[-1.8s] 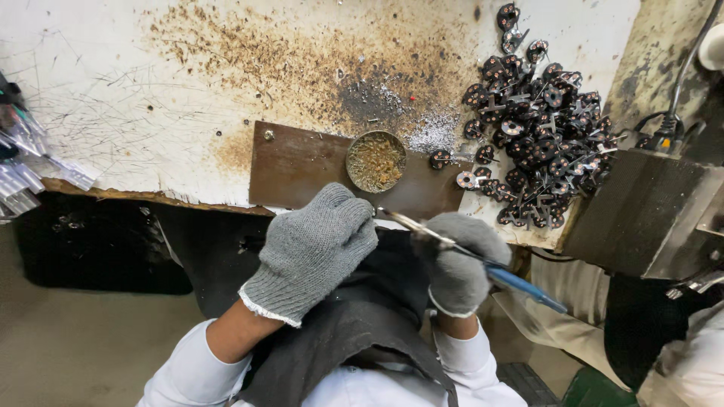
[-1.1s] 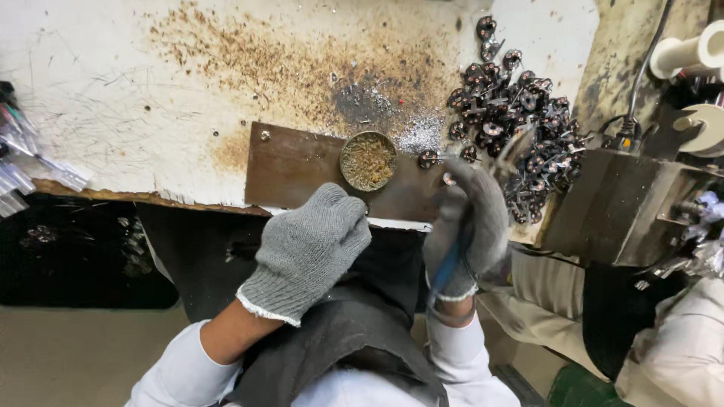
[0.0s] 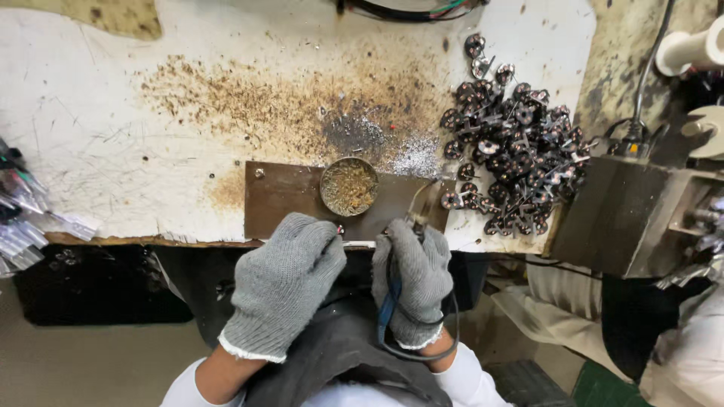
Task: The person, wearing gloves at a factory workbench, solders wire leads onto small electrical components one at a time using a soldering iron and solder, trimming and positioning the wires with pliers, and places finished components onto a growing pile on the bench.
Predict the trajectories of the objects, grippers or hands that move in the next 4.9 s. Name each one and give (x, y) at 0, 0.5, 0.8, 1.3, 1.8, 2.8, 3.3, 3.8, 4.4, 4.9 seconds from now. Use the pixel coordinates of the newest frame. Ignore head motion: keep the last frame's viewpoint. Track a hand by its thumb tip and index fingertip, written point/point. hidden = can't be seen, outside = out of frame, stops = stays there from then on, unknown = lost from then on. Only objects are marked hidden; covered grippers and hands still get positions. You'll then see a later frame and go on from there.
blue-handled soldering iron: (405, 254) (404, 241) (400, 244) (431, 247) (607, 76) (451, 171) (457, 160) (559, 178) (468, 174) (409, 231)
black cable with coloured leads and round component: (339, 232) (332, 245) (288, 278) hidden hidden hidden hidden hidden hidden hidden
small round black component: (399, 197) (393, 196) (385, 205) (395, 200) stops
left hand: (335, 242)/(329, 230) (345, 238)/(336, 231) (287, 283)/(282, 264) unknown
right hand: (389, 227)/(398, 215) (388, 230)/(380, 210) (386, 220)/(389, 210) (414, 210)/(436, 178) (610, 63)/(625, 6) (449, 155)/(464, 125) (447, 146)/(458, 113) (493, 156)/(534, 113) (463, 169)/(459, 137) (377, 203)/(367, 183)

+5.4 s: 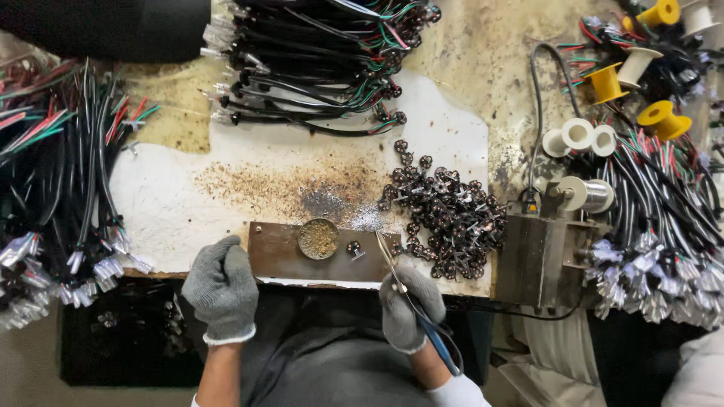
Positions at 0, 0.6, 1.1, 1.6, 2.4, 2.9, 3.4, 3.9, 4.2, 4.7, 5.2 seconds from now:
blue-handled soldering iron: (415, 305) (480, 266) (470, 264) (402, 318) (414, 301) (391, 305) (419, 314) (406, 308) (392, 309) (362, 339) (389, 300)
black cable with red, green and white leads: hidden hidden hidden hidden hidden (299, 292) (323, 325) (339, 308) (345, 318) (310, 311) (327, 325)
left hand: (242, 245)/(242, 239) (442, 190)/(443, 165) (400, 229)/(417, 190) (188, 219)/(156, 201) (104, 234)/(91, 237) (209, 324)/(219, 315) (321, 320)/(325, 317) (337, 315)/(336, 306) (341, 344)/(342, 333) (321, 301)/(322, 300) (339, 322)/(338, 312)
right hand: (382, 281)/(384, 268) (457, 243)/(491, 234) (454, 245)/(479, 229) (380, 300)/(386, 291) (385, 288)/(390, 275) (378, 306)/(388, 292) (389, 321)/(400, 295) (376, 313)/(395, 284) (352, 315)/(375, 277) (336, 343)/(358, 304) (351, 317)/(380, 273)

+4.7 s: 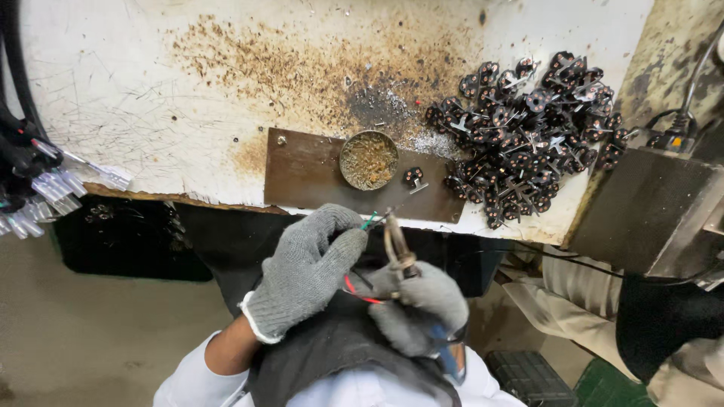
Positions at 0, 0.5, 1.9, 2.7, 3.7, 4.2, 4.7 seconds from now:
blue-handled soldering iron: (421, 296) (451, 245) (436, 220) (422, 244) (440, 274) (444, 273) (451, 271)
small round black component: (414, 176) (414, 176) (410, 177) (365, 199) stops
black cable with red, green and white leads: (348, 251) (369, 268) (337, 207) (331, 231) (338, 238) stops
left hand: (362, 239)/(362, 234) (387, 268)/(386, 256) (357, 201)/(341, 206) (353, 215)/(347, 209) (360, 225)/(349, 222) (360, 232)/(348, 230) (361, 234)/(349, 233)
right hand: (381, 293)/(423, 256) (396, 258)/(445, 209) (414, 198)/(423, 180) (400, 223)/(419, 204) (411, 262)/(412, 240) (412, 260)/(412, 240) (417, 255)/(415, 239)

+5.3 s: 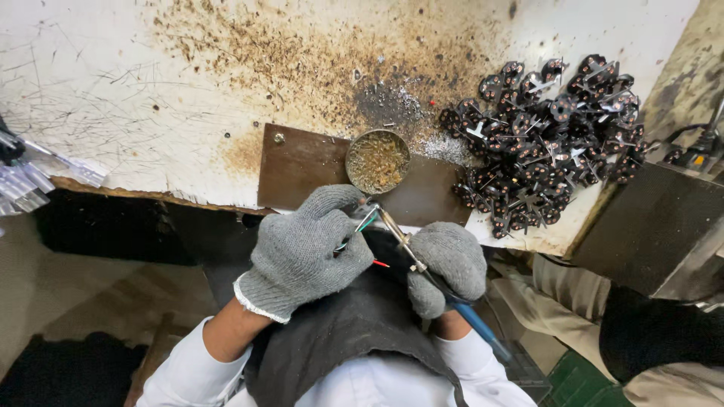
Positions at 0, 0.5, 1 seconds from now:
blue-handled soldering iron: (439, 285) (447, 274) (506, 265)
right hand: (416, 271)/(417, 245) (423, 260)/(419, 244) (521, 309)/(521, 268)

